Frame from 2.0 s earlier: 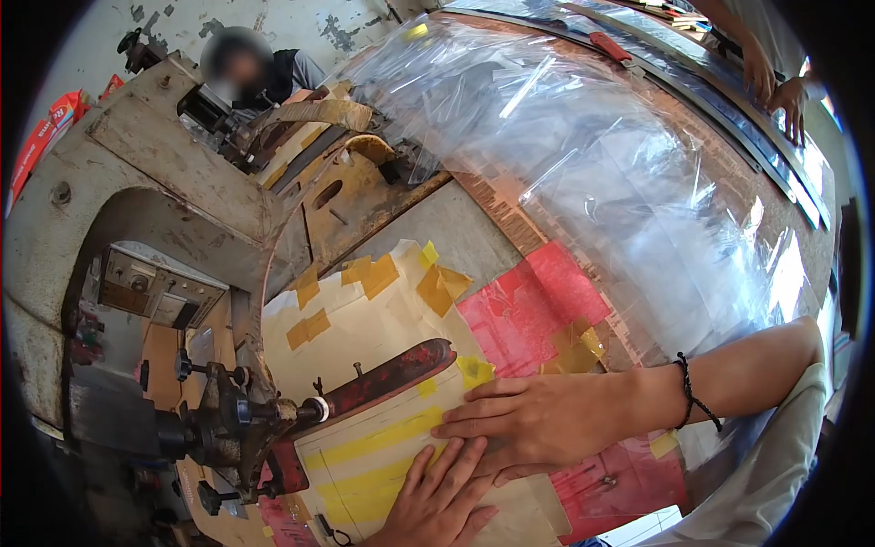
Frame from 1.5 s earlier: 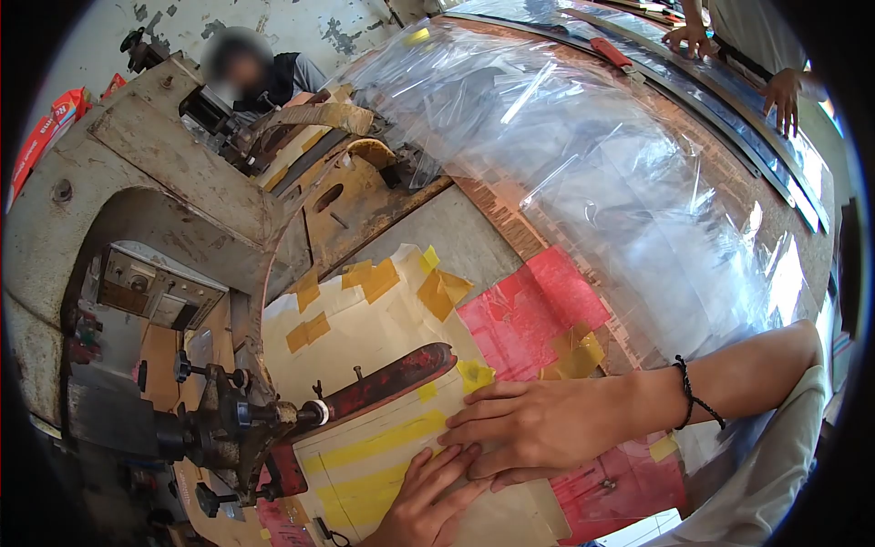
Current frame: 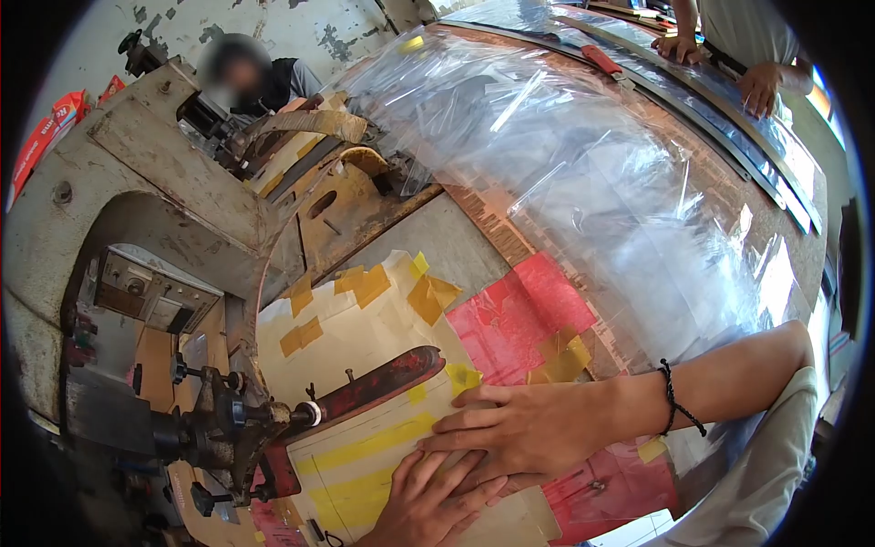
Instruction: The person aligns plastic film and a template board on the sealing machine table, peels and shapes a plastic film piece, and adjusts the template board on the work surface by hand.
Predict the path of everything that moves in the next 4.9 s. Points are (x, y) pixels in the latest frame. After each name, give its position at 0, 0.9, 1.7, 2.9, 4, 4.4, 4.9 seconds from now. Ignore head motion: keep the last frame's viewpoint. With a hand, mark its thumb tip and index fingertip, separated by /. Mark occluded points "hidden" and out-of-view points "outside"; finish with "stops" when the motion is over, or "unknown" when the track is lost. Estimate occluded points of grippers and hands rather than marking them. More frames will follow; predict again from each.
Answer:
left hand: (495, 524)/(503, 473) (487, 518)/(490, 477) (465, 505)/(477, 480) (473, 513)/(486, 484) (458, 508)/(472, 483) (447, 506)/(468, 483) (454, 502)/(468, 476)
right hand: (492, 491)/(468, 477) (496, 472)/(456, 469) stops

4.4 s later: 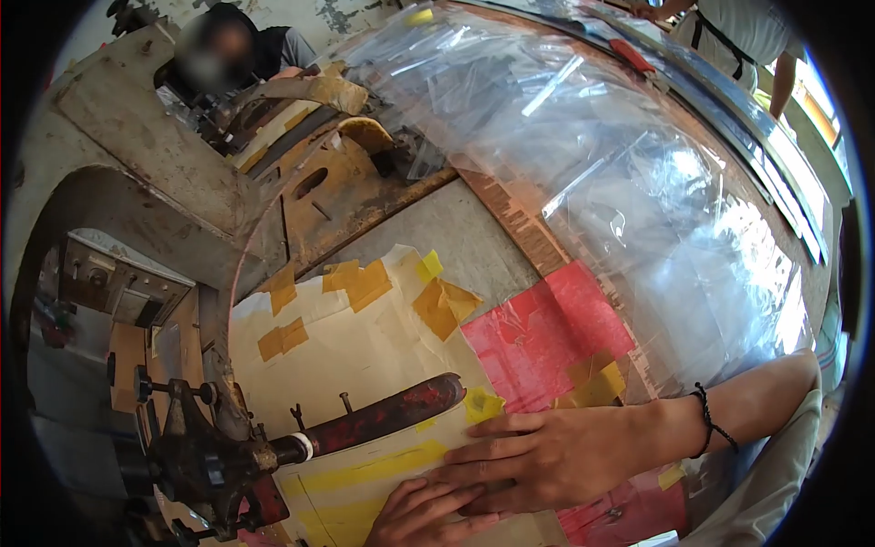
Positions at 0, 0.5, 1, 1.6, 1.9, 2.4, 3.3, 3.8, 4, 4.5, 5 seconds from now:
left hand: (459, 541)/(484, 518) (470, 539)/(485, 511) (469, 532)/(481, 510) (453, 534)/(474, 510) (451, 531)/(474, 507) (450, 528)/(475, 508) (469, 535)/(481, 510) (473, 532)/(471, 520) (478, 534)/(470, 527) (478, 538)/(473, 524) (484, 540)/(478, 520)
right hand: (516, 510)/(473, 502) (518, 510)/(487, 497) (516, 509)/(491, 497) (520, 508)/(483, 499) (521, 506)/(473, 496) (521, 507)/(473, 498) (512, 512)/(472, 500) (491, 501)/(500, 486) (489, 440)/(548, 466) (483, 472)/(553, 465) (320, 235)/(420, 208)

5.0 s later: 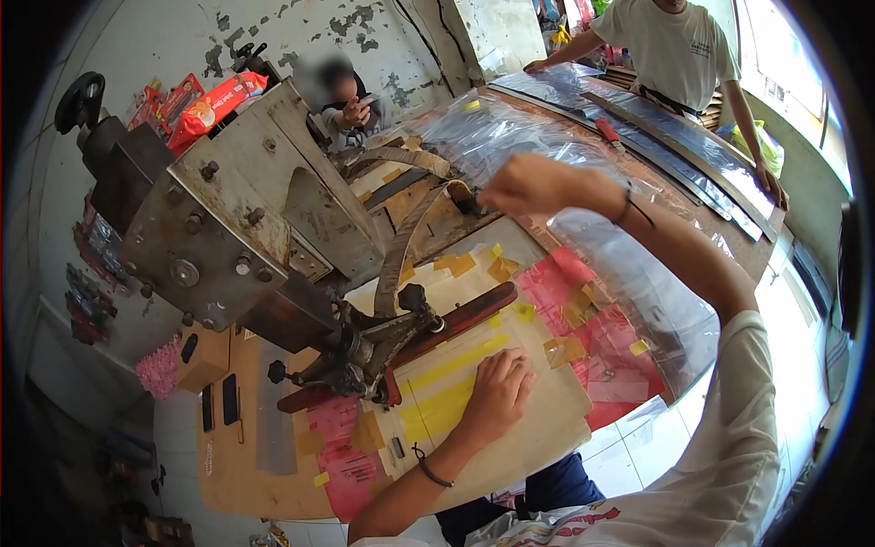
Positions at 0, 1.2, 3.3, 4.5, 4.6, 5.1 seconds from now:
clear plastic film piece: hidden hidden (525, 416) (428, 318) (417, 302) (416, 305)
left hand: (532, 378)/(528, 369) (538, 379)/(531, 370) (534, 386)/(525, 391) (429, 316)/(447, 307) (401, 300)/(423, 299) (382, 306)/(379, 250)
right hand: (489, 204)/(505, 204) (401, 127)/(401, 122) unknown

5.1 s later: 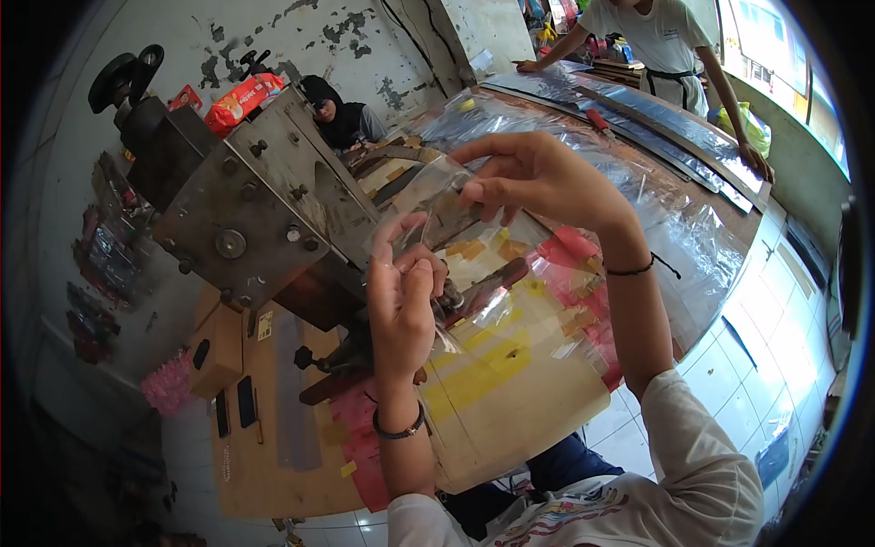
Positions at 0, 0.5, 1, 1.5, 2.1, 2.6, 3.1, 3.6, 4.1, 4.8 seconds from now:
clear plastic film piece: (454, 260) (468, 259) (454, 267) (467, 259) (502, 250) (518, 251) (557, 248) (566, 241) (577, 242) (619, 241)
left hand: (426, 262)/(419, 215) (404, 242)/(410, 230) (402, 246)/(408, 246) (393, 243)/(410, 242) (438, 238)/(443, 237) (462, 242)/(465, 238) (558, 273)/(560, 272) (603, 327)/(596, 320) (599, 320)/(599, 307) (541, 315)/(512, 288)
right hand: (473, 195)/(453, 161) (457, 187)/(448, 177) (456, 179)/(447, 192) (471, 160)/(460, 191) (479, 175)/(465, 175) (492, 173)/(481, 171) (532, 153)/(529, 160) (528, 167)/(519, 166) (556, 146)/(544, 142) (628, 96)/(615, 97)

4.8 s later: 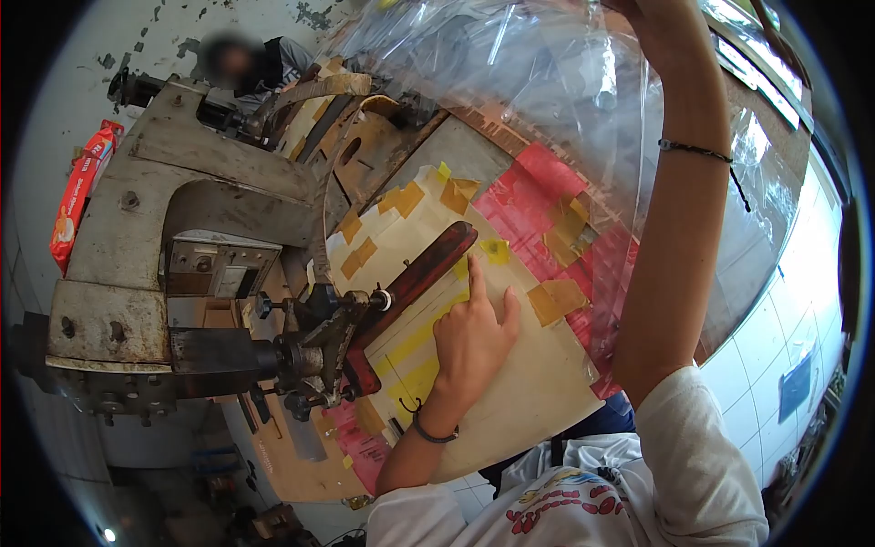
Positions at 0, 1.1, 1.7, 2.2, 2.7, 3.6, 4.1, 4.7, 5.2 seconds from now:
clear plastic film piece: (618, 198) (606, 207) (607, 203) (606, 202) (599, 188) (595, 183) (595, 185) (588, 183) (552, 177)
right hand: outside outside outside outside outside outside outside outside (409, 6)/(385, 7)

